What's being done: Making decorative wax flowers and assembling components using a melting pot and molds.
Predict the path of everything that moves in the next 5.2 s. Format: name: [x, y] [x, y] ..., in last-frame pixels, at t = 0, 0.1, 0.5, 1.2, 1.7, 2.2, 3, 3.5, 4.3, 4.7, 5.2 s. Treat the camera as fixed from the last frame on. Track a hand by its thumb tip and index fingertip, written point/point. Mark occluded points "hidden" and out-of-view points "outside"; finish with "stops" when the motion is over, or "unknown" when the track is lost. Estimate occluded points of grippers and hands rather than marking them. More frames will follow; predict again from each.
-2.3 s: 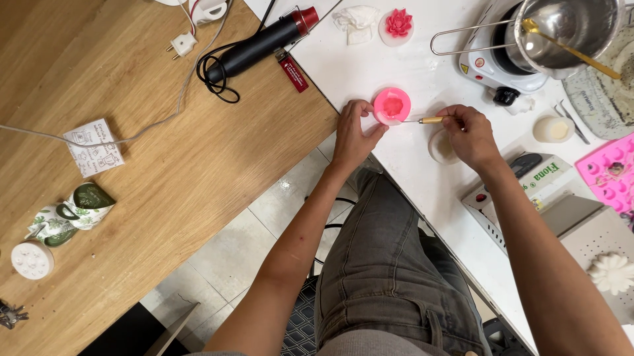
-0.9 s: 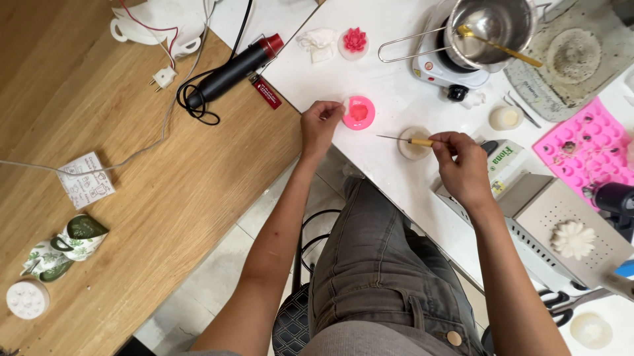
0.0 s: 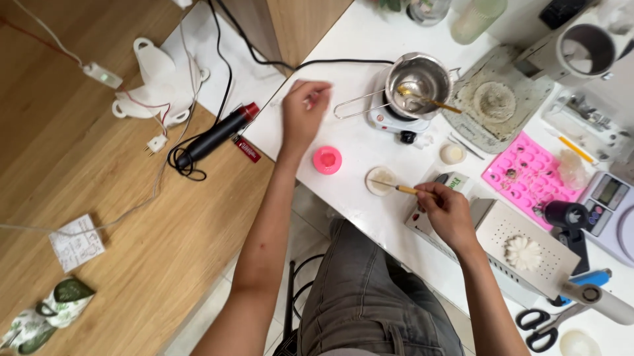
wooden-handled metal awl: [401, 188] [399, 175] [366, 137] [368, 132] [365, 131] [361, 131] [373, 139] [415, 199] [448, 211] [440, 214] [446, 214]
left hand: [336, 98]/[336, 93] [312, 109]/[313, 106] [315, 144]/[317, 139] [322, 144]/[326, 140] [323, 143]/[326, 140] [327, 138]/[331, 134] [323, 125]/[322, 127] [441, 72]/[442, 69] [312, 144]/[314, 133] [320, 142]/[320, 140] [325, 143]/[323, 142]
right hand: [419, 193]/[415, 190] [411, 178]/[409, 175] [381, 128]/[376, 136] [384, 119]/[379, 128] [380, 120]/[376, 128] [376, 119]/[372, 127] [394, 133]/[386, 138] [448, 195]/[433, 198] [479, 215]/[464, 213] stops

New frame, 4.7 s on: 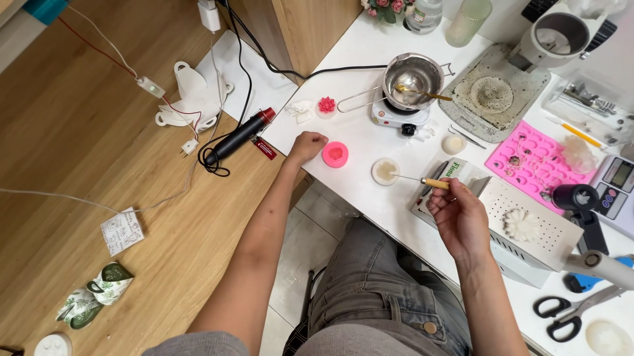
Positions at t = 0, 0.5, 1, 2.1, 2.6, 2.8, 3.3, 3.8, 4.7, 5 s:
wooden-handled metal awl: [428, 181] [434, 181] [438, 181] [430, 180] [431, 181] [437, 181] [440, 182] [438, 182] [435, 180] [447, 179]
left hand: [324, 138]/[324, 138] [329, 139]/[327, 139] [328, 139]/[328, 139] [328, 140]/[330, 139] [326, 138]/[323, 138] [317, 86]/[317, 88] [394, 76]/[401, 76] [399, 78]/[405, 69] [406, 187]/[407, 182] [425, 172]/[428, 163]
right hand: [459, 179]/[446, 180] [464, 180]/[449, 181] [466, 181]/[451, 181] [458, 178]/[443, 177] [459, 179]/[445, 181] [466, 179]/[452, 181] [469, 182]/[454, 181] [466, 183]/[451, 181] [465, 185]/[450, 181] [469, 189]/[457, 184]

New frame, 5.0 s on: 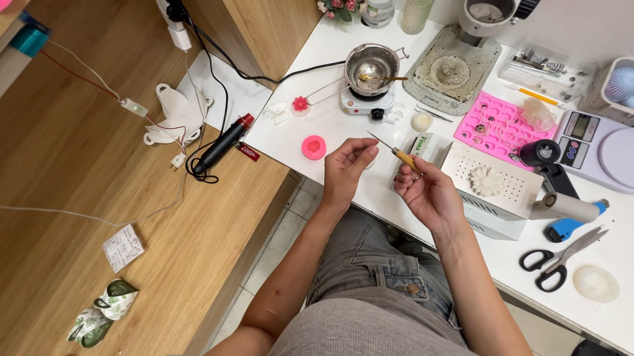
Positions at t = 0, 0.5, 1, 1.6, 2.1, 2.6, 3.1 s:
wooden-handled metal awl: [399, 154] [398, 157] [403, 161] [402, 160] [416, 171] [434, 166] [436, 163]
left hand: [373, 150]/[376, 142] [380, 138]/[382, 137] [400, 139]/[398, 138] [397, 135]/[395, 137] [354, 59]/[353, 60] [360, 70]/[356, 72] [354, 63]/[355, 57]
right hand: [420, 159]/[409, 157] [416, 157]/[399, 166] [415, 159]/[397, 174] [415, 159]/[398, 176] [434, 169]/[416, 185] [452, 165]/[433, 173] [454, 164]/[440, 173]

